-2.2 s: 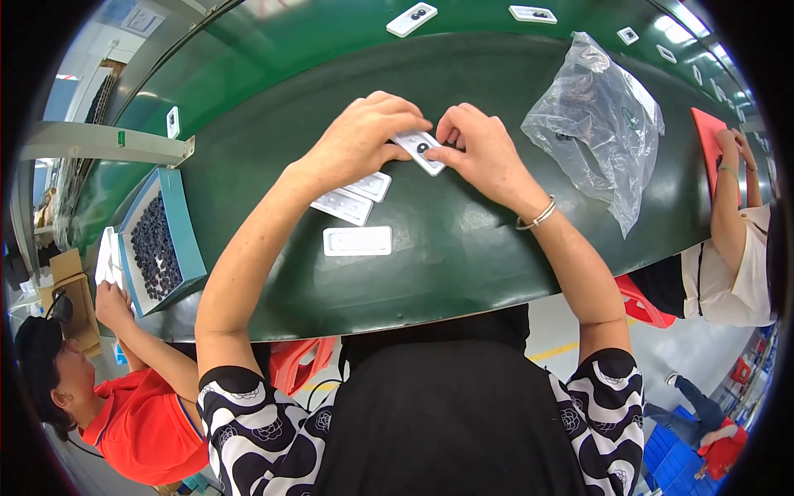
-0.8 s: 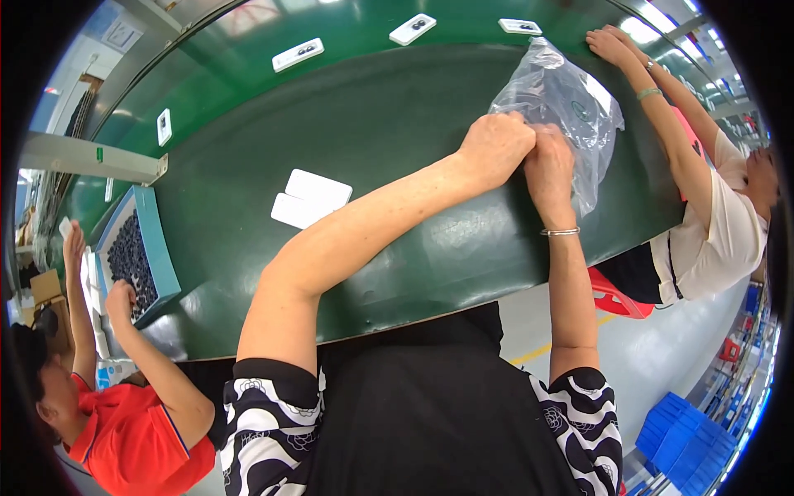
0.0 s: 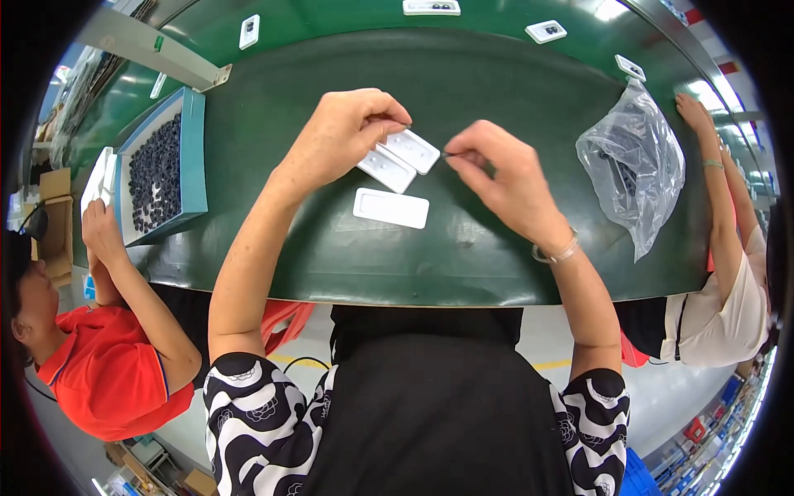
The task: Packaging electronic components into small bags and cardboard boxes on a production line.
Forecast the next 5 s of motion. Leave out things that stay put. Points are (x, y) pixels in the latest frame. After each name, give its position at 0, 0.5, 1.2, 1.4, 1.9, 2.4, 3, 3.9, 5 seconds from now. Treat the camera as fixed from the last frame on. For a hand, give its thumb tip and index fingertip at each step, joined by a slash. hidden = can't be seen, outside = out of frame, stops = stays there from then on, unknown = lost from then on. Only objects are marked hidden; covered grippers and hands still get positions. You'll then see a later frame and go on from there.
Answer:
white plastic tray: (409, 149) (410, 159) (413, 151) (410, 146) (399, 132) (442, 43) (510, 14) stops
left hand: (400, 124)/(405, 119) (406, 144)/(409, 141) (407, 140)/(403, 129) (406, 143)/(400, 131) (387, 141)/(400, 116) (424, 55)/(433, 34) (526, 126)/(540, 122) (561, 166)/(563, 157) (568, 167)/(569, 162)
right hand: (459, 162)/(460, 151) (427, 156)/(427, 150) (440, 152)/(434, 149) (471, 151)/(461, 138) (561, 177)/(554, 162) (608, 170)/(606, 149) (603, 200)/(606, 161) (599, 163)/(597, 123) (583, 168)/(587, 160)

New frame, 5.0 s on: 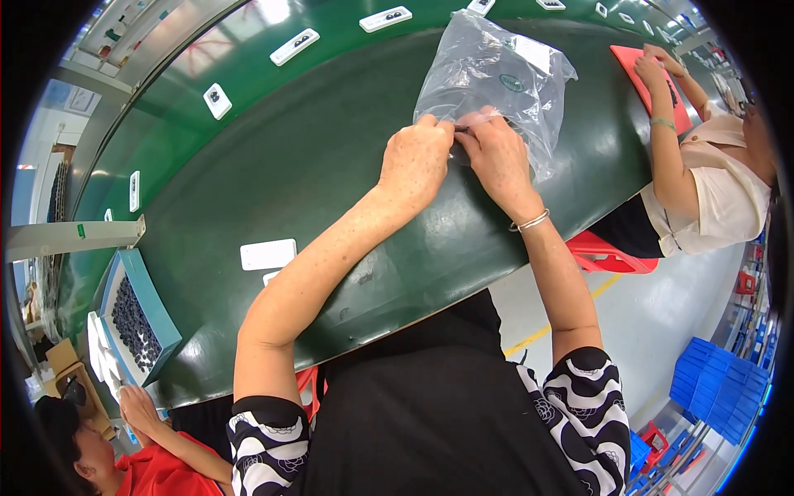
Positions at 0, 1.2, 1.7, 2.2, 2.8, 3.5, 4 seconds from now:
white plastic tray: (268, 254) (268, 254) (276, 255) (282, 251) stops
left hand: (444, 143)/(443, 137) (245, 251)/(245, 239) (266, 249)/(263, 240) (267, 250)/(265, 239) (272, 256)/(275, 249) (266, 253)/(268, 246) (265, 259)/(263, 256)
right hand: (462, 133)/(462, 123) (300, 238)/(290, 232) (294, 246)/(285, 247) (297, 239)/(293, 239) (289, 243)/(294, 230) stops

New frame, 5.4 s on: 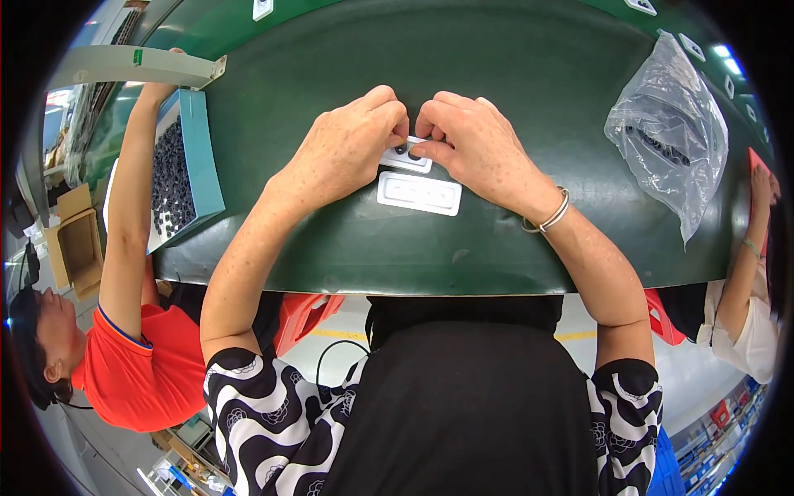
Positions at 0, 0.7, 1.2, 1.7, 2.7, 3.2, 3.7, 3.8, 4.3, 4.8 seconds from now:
white plastic tray: (404, 154) (404, 152) (412, 128) (638, 13) stops
clear plastic bag of black parts: (667, 130) (667, 130) (667, 130) (667, 130) (678, 113) (664, 109) (671, 126) stops
left hand: (388, 140)/(390, 134) (404, 145)/(387, 127) (365, 124)/(361, 117) (372, 137)/(363, 128) (616, 128)/(621, 122) (531, 106)/(531, 104) (379, 171)/(385, 165) (385, 178)/(390, 171) (411, 182)/(412, 179) (415, 189)/(411, 184)
right hand: (420, 148)/(432, 136) (417, 145)/(430, 134) (442, 139)/(438, 114) outside (641, 124)/(639, 118) (634, 117)/(642, 111) (621, 141)/(626, 134) (570, 171)/(571, 160) (458, 197)/(453, 191) (454, 193)/(457, 193)

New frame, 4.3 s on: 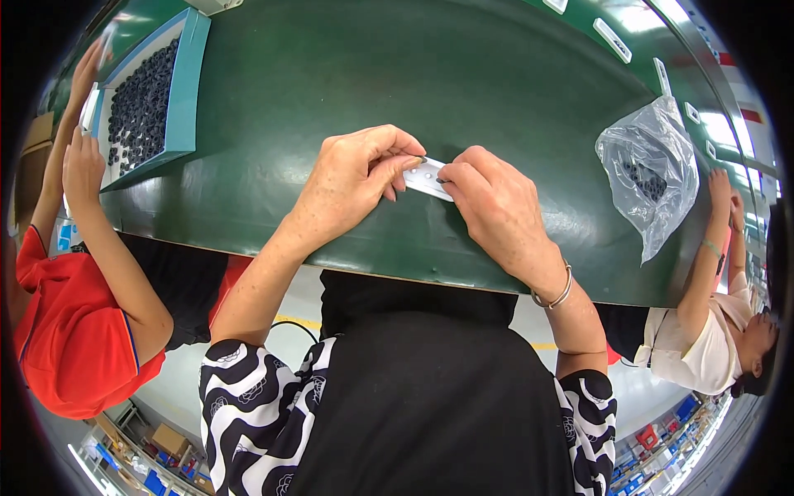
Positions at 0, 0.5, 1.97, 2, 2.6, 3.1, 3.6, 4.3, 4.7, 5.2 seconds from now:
white plastic tray: (429, 179) (433, 180) (469, 32) (472, 15) outside stops
stack of white plastic trays: hidden hidden hidden hidden hidden hidden hidden (130, 36) (379, 83) (401, 147)
left hand: (415, 159)/(415, 156) (417, 166)/(415, 161) (362, 115)/(352, 117) (363, 118)/(355, 120) (364, 114)/(360, 109) (96, 69)/(83, 84) (101, 122)/(84, 143) (141, 41)/(125, 45) (379, 119)/(355, 67) (399, 151)/(389, 109)
right hand: (453, 185)/(451, 178) (450, 180)/(453, 181) (487, 65)/(497, 42) (487, 44)/(497, 22) (450, 1)/outside (413, 42)/(398, 25) (421, 43)/(404, 24) (389, 40)/(382, 35) (401, 118)/(439, 52) (402, 194)/(424, 142)

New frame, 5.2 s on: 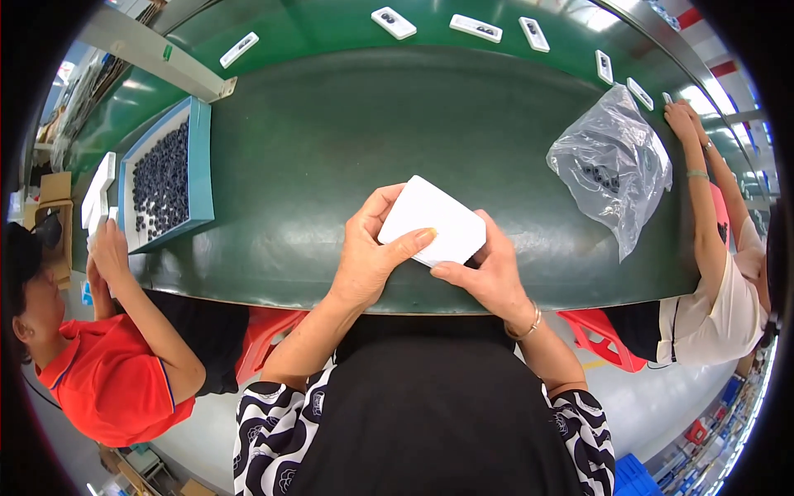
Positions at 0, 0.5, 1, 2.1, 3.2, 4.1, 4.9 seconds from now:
stack of white plastic trays: (431, 223) (425, 256) (410, 242) (444, 216) (402, 194) stops
thin stack of white plastic trays: hidden hidden hidden (461, 175) (457, 195) (486, 222) (491, 221)
white plastic tray: hidden hidden hidden hidden (458, 193) (489, 220) (493, 220)
left hand: (431, 229)/(414, 186) (440, 244)/(428, 219) (426, 231)/(415, 203) (453, 163)/(448, 171) (444, 152)/(476, 149) (485, 173)/(511, 181) (493, 186)/(506, 181)
right hand: (436, 266)/(449, 213) (450, 254)/(447, 222) (457, 233)/(443, 204) (464, 193)/(467, 151) (586, 174)/(590, 170) (510, 216)/(507, 202) (535, 194)/(544, 175)

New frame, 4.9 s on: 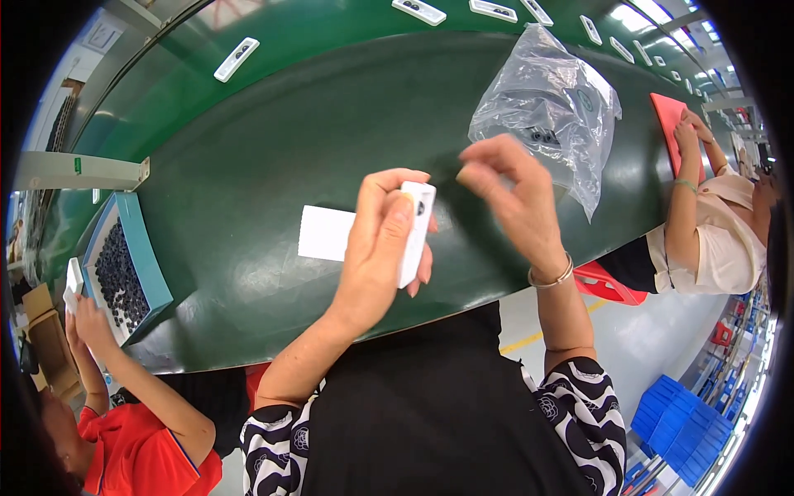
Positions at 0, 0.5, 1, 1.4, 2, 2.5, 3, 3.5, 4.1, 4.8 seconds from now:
thin stack of white plastic trays: (413, 234) (380, 219) (387, 222) (402, 209) (393, 188) (378, 219) (365, 235) (351, 235) (305, 175) (309, 194)
white plastic tray: (416, 232) (377, 218) (382, 223) (353, 233) (343, 208) (355, 224) (357, 223) (377, 212) (403, 36) (397, 10)
left hand: (401, 197)/(421, 181) (352, 172)/(390, 156) (356, 172)/(400, 164) (369, 164)/(400, 155) (379, 170)/(396, 159) (347, 173)/(387, 161) (360, 175)/(369, 156) (375, 193)/(373, 190) (287, 172)/(313, 175) (287, 186)/(300, 194)
right hand: (463, 180)/(469, 156) (529, 131)/(530, 125) (430, 213)/(424, 201) (446, 199)/(431, 190) (424, 197)/(415, 190) (392, 212)/(411, 187) (384, 267)/(373, 156) (392, 244)/(388, 152) (394, 64)/(423, 12) (482, 146)/(488, 149)

